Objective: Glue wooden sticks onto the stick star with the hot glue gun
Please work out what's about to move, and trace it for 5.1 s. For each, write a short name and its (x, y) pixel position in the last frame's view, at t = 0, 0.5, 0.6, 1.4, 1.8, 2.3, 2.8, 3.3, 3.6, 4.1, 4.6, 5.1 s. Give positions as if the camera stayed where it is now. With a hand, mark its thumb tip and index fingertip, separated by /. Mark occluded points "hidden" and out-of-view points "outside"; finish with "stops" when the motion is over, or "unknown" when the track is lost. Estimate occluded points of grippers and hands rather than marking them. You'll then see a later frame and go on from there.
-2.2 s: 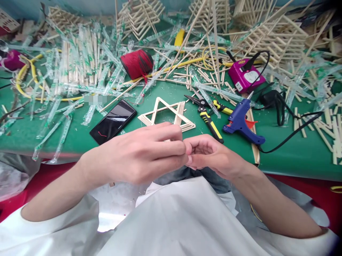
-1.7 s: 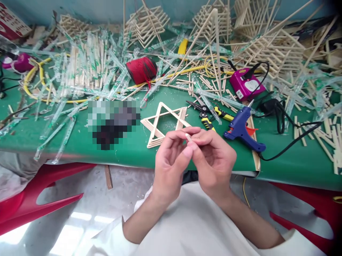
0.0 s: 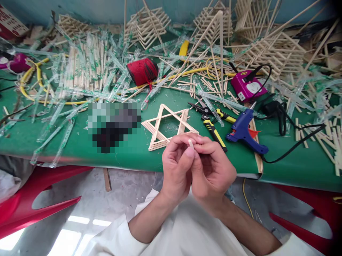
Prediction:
wooden stick: (191, 144) (193, 143) (192, 143) (185, 146) (165, 131) (178, 137) (201, 139) (180, 139) (161, 147) (163, 140) (169, 137) (169, 138)
left hand: (197, 145)/(194, 148) (200, 145)/(194, 146) (199, 144)/(194, 147) (191, 138)/(184, 139) (146, 115)/(157, 114) (158, 119)/(161, 112) (179, 138)/(177, 141) (165, 155)/(167, 153) (159, 151)/(159, 149) (157, 144)/(155, 143) (155, 143)/(154, 142) (157, 143)/(153, 140)
right hand: (193, 152)/(190, 153) (195, 152)/(192, 148) (194, 153)/(192, 146) (194, 156)/(195, 152) (198, 154)/(193, 151) (183, 159)/(185, 154) (220, 137)/(220, 140) (188, 142)/(173, 142) (166, 146)/(161, 152) (169, 139)/(163, 143) (189, 133)/(180, 124) (189, 133)/(183, 131)

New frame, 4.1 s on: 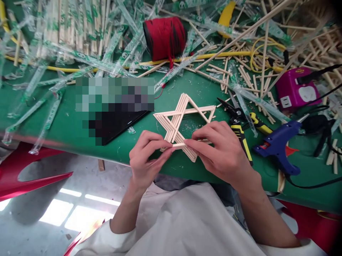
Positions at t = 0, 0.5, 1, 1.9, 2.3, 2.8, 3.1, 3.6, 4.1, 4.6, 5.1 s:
wooden stick: (184, 144) (192, 141) (191, 142) (194, 148) (201, 167) (230, 178) (248, 186) (280, 198) (308, 183) (332, 193) (332, 195)
yellow and black shears: (242, 121) (242, 121) (242, 121) (242, 121) (242, 121) (242, 121) (242, 121) (242, 121) (240, 118) (254, 120) (281, 143)
left hand: (174, 147)/(173, 146) (172, 145)/(173, 145) (173, 144)/(171, 142) (177, 150)/(172, 153) (199, 189)/(197, 197) (229, 218)/(211, 223) (233, 225)/(229, 247) (298, 209)/(295, 203) (250, 142)/(241, 138) (264, 140)/(257, 144) (284, 168)/(283, 169)
right hand: (193, 144)/(184, 148) (217, 140)/(214, 129) (216, 139)/(213, 137) (219, 147)/(213, 147) (200, 173)/(199, 183) (214, 206)/(223, 198) (236, 236)/(230, 203) (281, 206)/(271, 196) (317, 174)/(303, 177) outside/(336, 187) outside/(339, 189)

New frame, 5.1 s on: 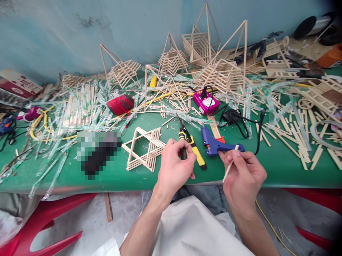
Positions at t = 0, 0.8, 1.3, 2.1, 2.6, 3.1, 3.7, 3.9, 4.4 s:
wooden stick: (230, 164) (214, 146) (217, 166) (206, 158) (214, 161) (226, 165) (216, 158) (213, 157) (209, 154)
yellow and black shears: (186, 140) (182, 152) (181, 149) (176, 146) (203, 173) (199, 168) (196, 164) (195, 163) (193, 163)
left hand: (193, 155)/(193, 156) (186, 163)/(179, 159) (178, 168)/(173, 161) (187, 178)/(192, 149) (186, 190)/(199, 160) (182, 184)/(191, 154) (177, 178)/(189, 152) (176, 177)/(188, 153) (178, 178)/(189, 158)
right hand: (233, 150)/(238, 159) (214, 149)/(219, 158) (214, 154)/(220, 164) (206, 161)/(213, 172) (218, 163)/(230, 172) (222, 168)/(234, 177) (220, 163)/(230, 172) (218, 162)/(229, 170) (213, 159)/(221, 167)

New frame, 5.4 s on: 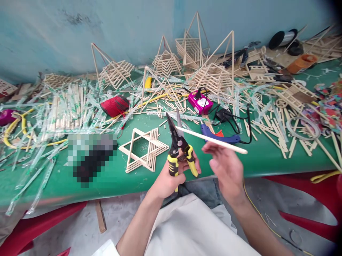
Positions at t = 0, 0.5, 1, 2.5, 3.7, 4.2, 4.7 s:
wooden stick: (212, 140) (196, 153) (208, 147) (177, 129) hidden (163, 144) (168, 150)
yellow and black shears: (179, 145) (194, 168) (199, 166) (197, 132) (181, 146) (183, 144) (192, 148)
left hand: (188, 180)/(197, 159) (187, 206)/(219, 188) (192, 201)/(212, 179) (208, 170)/(197, 144) (159, 148)/(163, 150) (201, 155)/(184, 135) (212, 164)/(198, 142)
right hand: (212, 158)/(208, 144) (216, 221)/(177, 191) (193, 191)/(181, 182) (184, 144)/(186, 144) (179, 151)/(178, 151) (183, 151)/(179, 151) (186, 158)/(183, 150)

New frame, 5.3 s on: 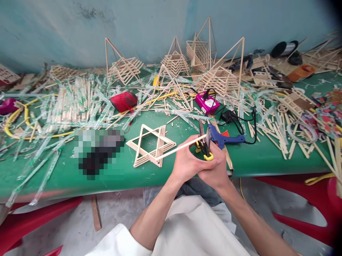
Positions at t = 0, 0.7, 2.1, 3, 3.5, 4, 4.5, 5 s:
wooden stick: (182, 147) (173, 134) (165, 120) (159, 148) (151, 152) stops
yellow and black shears: (204, 146) (198, 136) (189, 139) (185, 129) stops
left hand: (225, 162)/(209, 143) (190, 154)/(192, 146) (151, 127)/(160, 130) (151, 151)/(156, 148) (142, 158)/(140, 152) (138, 157)/(137, 158) stops
right hand: (197, 161)/(194, 147) (189, 147)/(193, 147) (188, 141)/(194, 145) (166, 146)/(162, 146) (164, 146)/(162, 144) (164, 144)/(162, 145) (164, 145)/(162, 145) (165, 146)/(162, 142)

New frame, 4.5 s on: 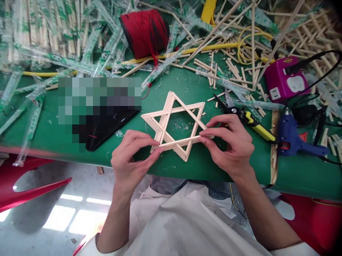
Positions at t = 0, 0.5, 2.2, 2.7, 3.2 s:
wooden stick: (181, 142) (182, 142) (162, 140) (150, 131) (156, 121)
wooden stick star: (177, 126) (177, 126) (177, 126) (177, 126) (183, 121)
left hand: (161, 145)/(158, 145) (160, 145)/(159, 145) (177, 143)/(177, 145) (148, 138)/(148, 137) (154, 130)/(153, 129)
right hand: (201, 136)/(200, 136) (202, 137)/(202, 132) (276, 153)/(292, 125) unknown

